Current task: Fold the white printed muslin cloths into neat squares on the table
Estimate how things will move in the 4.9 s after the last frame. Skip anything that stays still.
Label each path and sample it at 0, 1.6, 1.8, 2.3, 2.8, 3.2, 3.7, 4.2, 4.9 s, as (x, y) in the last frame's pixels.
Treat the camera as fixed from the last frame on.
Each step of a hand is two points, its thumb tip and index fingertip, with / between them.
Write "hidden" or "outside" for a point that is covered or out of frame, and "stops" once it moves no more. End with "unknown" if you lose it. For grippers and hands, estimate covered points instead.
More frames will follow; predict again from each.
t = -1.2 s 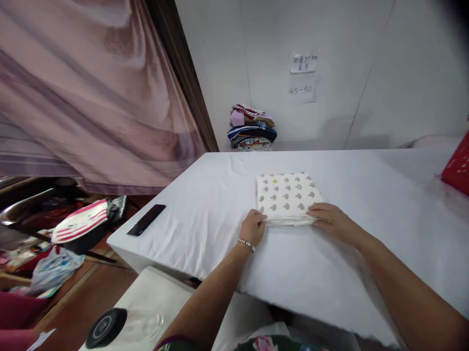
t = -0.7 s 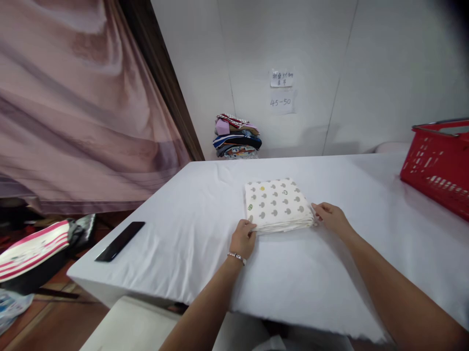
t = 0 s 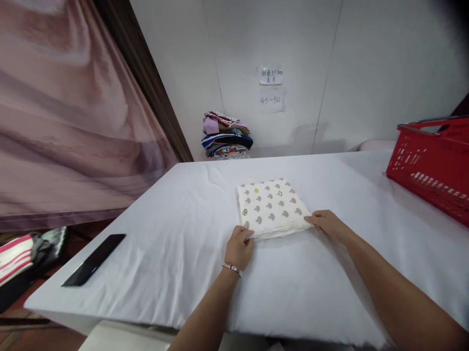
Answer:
folded white printed muslin cloth: (273, 208) (272, 208) (271, 209) (261, 200) (261, 202) (261, 199) stops
left hand: (250, 239)/(255, 234) (248, 210)/(241, 207) (246, 206)/(241, 199) (239, 199)/(234, 191) (252, 207)/(245, 197) (251, 206)/(249, 199) (279, 213)/(280, 215) (282, 215)/(284, 213) (283, 216)/(285, 214)

